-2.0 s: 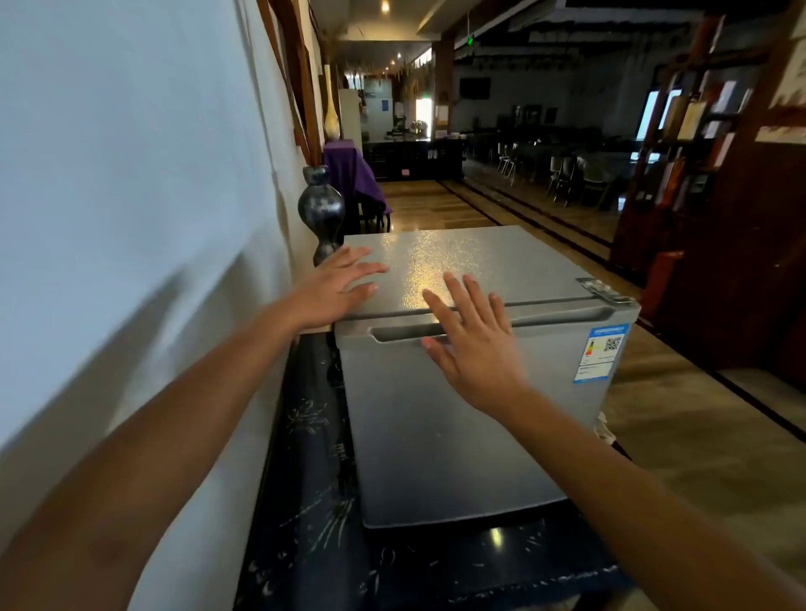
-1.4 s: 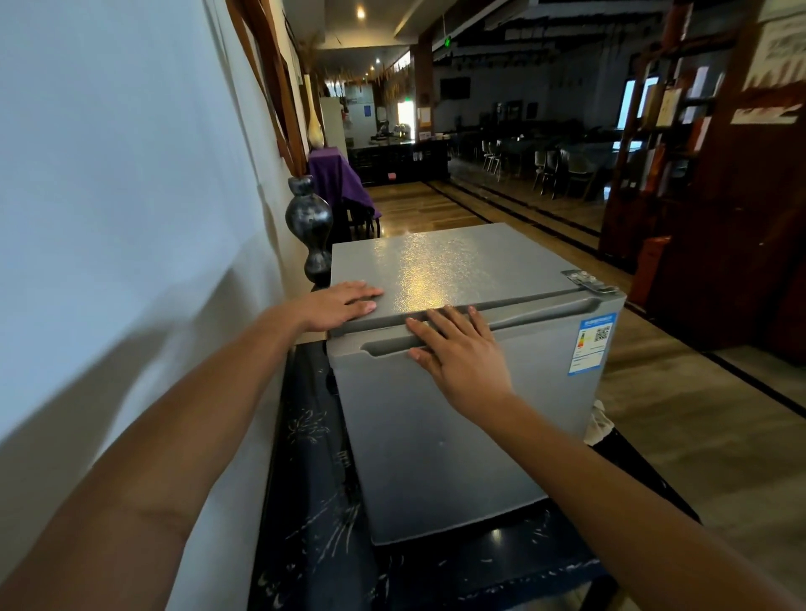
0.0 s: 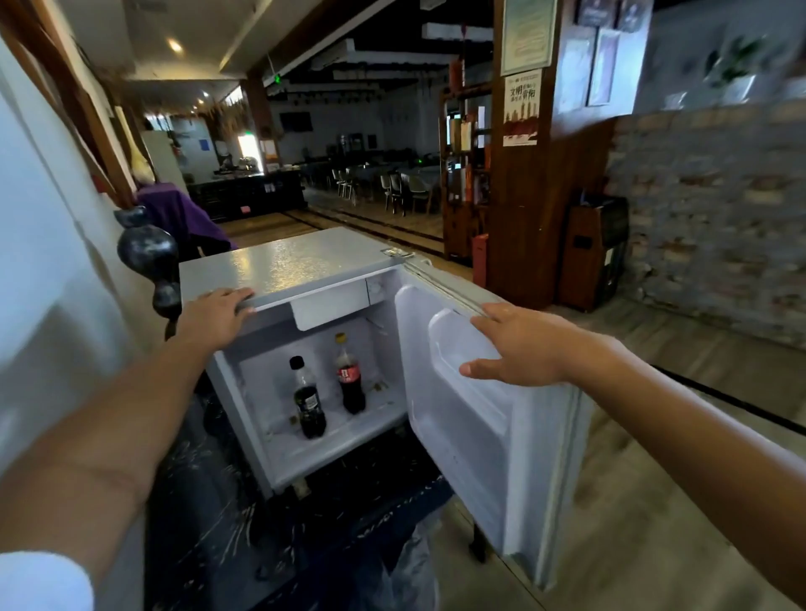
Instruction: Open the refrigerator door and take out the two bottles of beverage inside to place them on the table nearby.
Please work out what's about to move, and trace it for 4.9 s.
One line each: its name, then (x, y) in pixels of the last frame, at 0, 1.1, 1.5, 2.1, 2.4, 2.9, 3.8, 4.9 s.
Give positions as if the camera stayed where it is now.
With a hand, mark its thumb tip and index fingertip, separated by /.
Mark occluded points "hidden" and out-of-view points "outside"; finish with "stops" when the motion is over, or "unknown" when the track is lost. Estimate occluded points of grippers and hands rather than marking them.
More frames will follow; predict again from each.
gray mini refrigerator door: (476, 409) (522, 349) (479, 399) stops
black-capped cola bottle: (307, 402) (307, 402) (307, 402) (307, 402) (307, 402) (305, 399) (293, 415) (177, 542)
yellow-capped cola bottle with red label: (349, 375) (349, 375) (349, 375) (349, 375) (349, 375) (346, 375) (342, 390) (225, 492)
left hand: (251, 308)/(247, 294) (246, 308)/(242, 293) (274, 336)/(269, 306) (297, 423)/(281, 390) (305, 397)/(272, 374) (311, 391)/(287, 377) (307, 404)/(272, 381) (188, 522)/(150, 504)
right hand: (461, 369)/(471, 322) (518, 289)/(533, 256) (472, 296)/(473, 275) (364, 390)/(360, 358) (339, 368)/(349, 339) (338, 367)/(347, 342) (331, 385)/(333, 357) (204, 489)/(201, 459)

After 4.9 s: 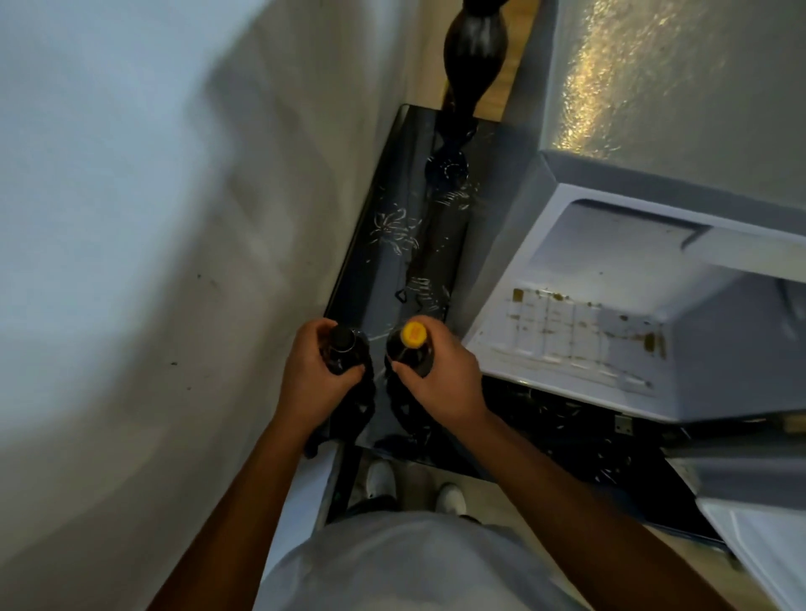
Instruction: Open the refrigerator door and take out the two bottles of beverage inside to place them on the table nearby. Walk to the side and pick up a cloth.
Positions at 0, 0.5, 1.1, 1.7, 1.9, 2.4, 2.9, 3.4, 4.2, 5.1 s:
black-capped cola bottle: (346, 362) (334, 347) (339, 349) (339, 349) (339, 349) (339, 349) (339, 349) hidden hidden hidden
yellow-capped cola bottle with red label: (408, 359) (397, 341) (400, 346) (400, 346) (400, 346) (400, 346) (400, 346) hidden hidden hidden
left hand: (361, 371)/(338, 329) (350, 356)/(321, 317) (364, 434)/(355, 444) (425, 517)/(413, 514) (431, 527)/(419, 509) (437, 572)/(429, 555) outside outside outside outside
right hand: (392, 363)/(407, 324) (385, 345)/(399, 308) (465, 413)/(474, 419) (523, 543)/(531, 540) (522, 556)/(529, 563) outside outside outside outside outside

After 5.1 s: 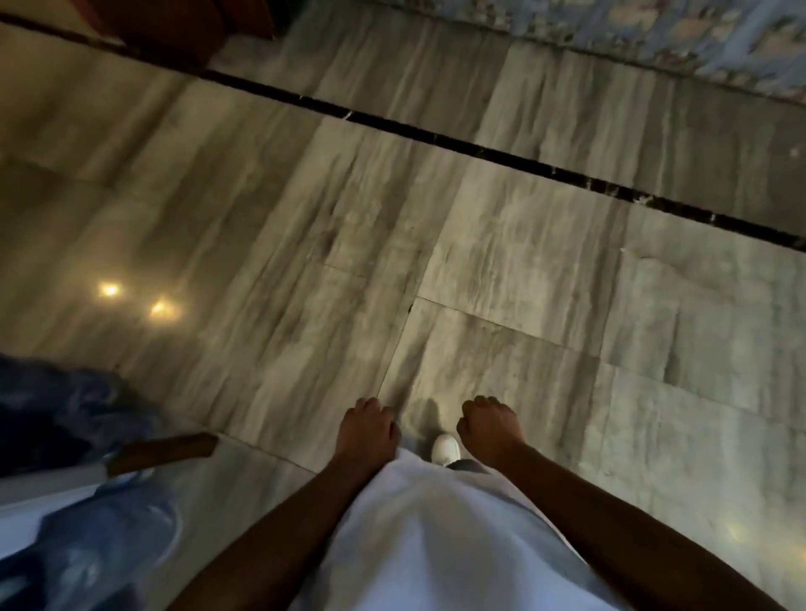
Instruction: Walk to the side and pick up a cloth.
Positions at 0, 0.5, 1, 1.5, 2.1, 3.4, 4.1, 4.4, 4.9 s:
left hand: (393, 420)/(385, 418) (345, 316)/(338, 322) (284, 274)/(282, 287) (207, 239)/(214, 257) (103, 271)/(120, 285) outside/(20, 359) outside outside outside
right hand: (463, 417)/(469, 419) (405, 311)/(415, 317) (318, 237)/(329, 239) (245, 181)/(256, 184) (124, 216)/(136, 216) outside outside outside outside

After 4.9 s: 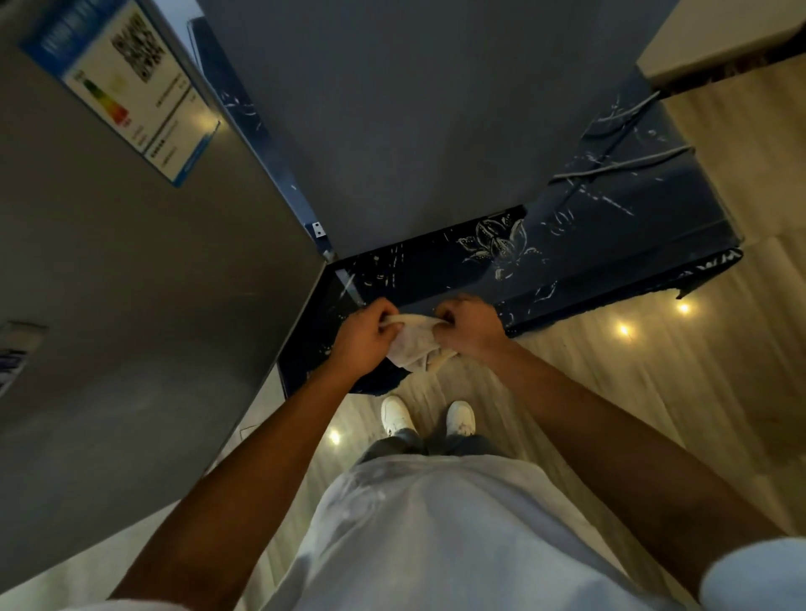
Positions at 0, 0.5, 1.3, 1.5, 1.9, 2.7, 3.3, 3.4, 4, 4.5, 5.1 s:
beige cloth: (417, 341) (424, 327) (401, 518) (352, 579) outside outside outside outside outside outside outside
left hand: (397, 326)/(393, 319) (383, 310)/(389, 310) (363, 575)/(368, 576) outside outside outside outside outside outside outside outside
right hand: (439, 330)/(438, 322) (445, 309)/(444, 304) (441, 536)/(420, 525) (376, 591)/(337, 574) outside outside outside outside outside outside outside

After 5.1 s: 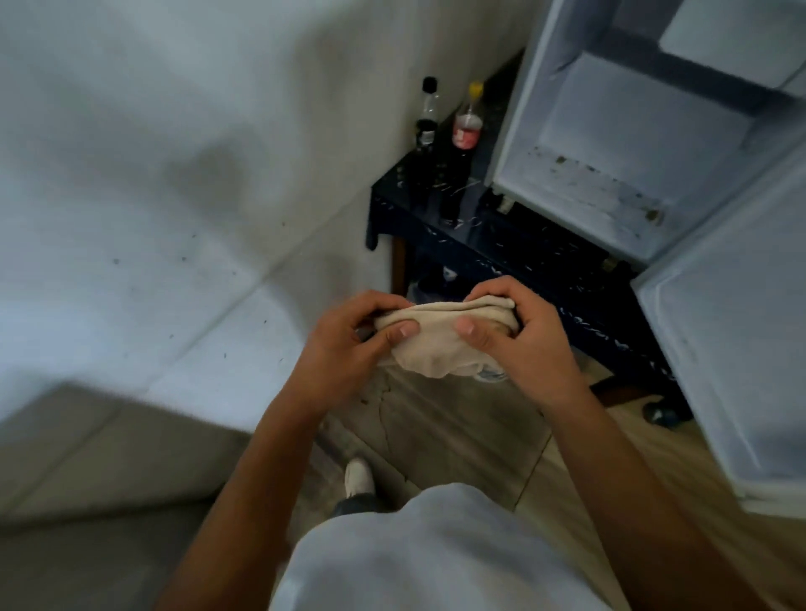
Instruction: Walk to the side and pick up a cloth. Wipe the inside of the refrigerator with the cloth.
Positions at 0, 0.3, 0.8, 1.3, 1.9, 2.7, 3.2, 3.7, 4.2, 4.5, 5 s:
beige cloth: (441, 336) (428, 297) (522, 229) (574, 154) (559, 65) (637, 156) (596, 193) (635, 222) (606, 212) (637, 217) (611, 202)
left hand: (409, 325)/(414, 310) (409, 276)/(412, 262) (513, 196)/(525, 178) (571, 115)/(583, 104) (568, 25)/(579, 16) outside outside stops
right hand: (455, 319)/(463, 303) (430, 295)/(462, 286) (527, 238)/(548, 211) (590, 158)/(597, 133) (589, 69)/(596, 49) (652, 153)/(657, 134) (569, 196)/(575, 190) (608, 210)/(622, 223) (589, 202)/(588, 219) (610, 211)/(624, 216) (586, 199)/(599, 201)

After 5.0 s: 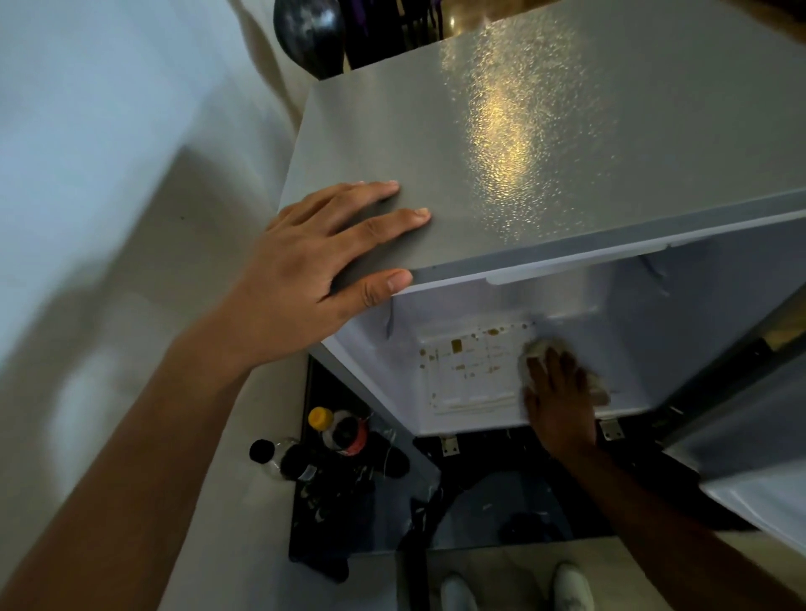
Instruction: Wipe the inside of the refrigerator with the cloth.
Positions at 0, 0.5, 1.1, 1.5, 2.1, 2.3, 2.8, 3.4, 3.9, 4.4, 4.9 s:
beige cloth: (558, 369) (586, 337) (561, 385) (527, 345) (558, 348) (524, 344) (583, 388) (483, 360) (494, 349) (490, 392) (444, 363)
left hand: (401, 268)/(414, 206) (399, 269)/(411, 208) (401, 269)/(414, 209) (401, 269)/(413, 205) (398, 268)/(409, 206) (401, 267)/(412, 205) (401, 269)/(410, 207) (400, 269)/(395, 206) (396, 270)/(391, 211) (354, 285)/(344, 235) (352, 286)/(343, 235)
right hand: (534, 390)/(541, 367) (547, 354)/(567, 332) (534, 411)/(544, 384) (498, 362)/(507, 334) (531, 364)/(537, 340) (495, 359)/(501, 335) (562, 408)/(568, 386) (460, 384)/(460, 357) (469, 368)/(473, 345) (466, 417)/(470, 401) (420, 388)/(423, 357)

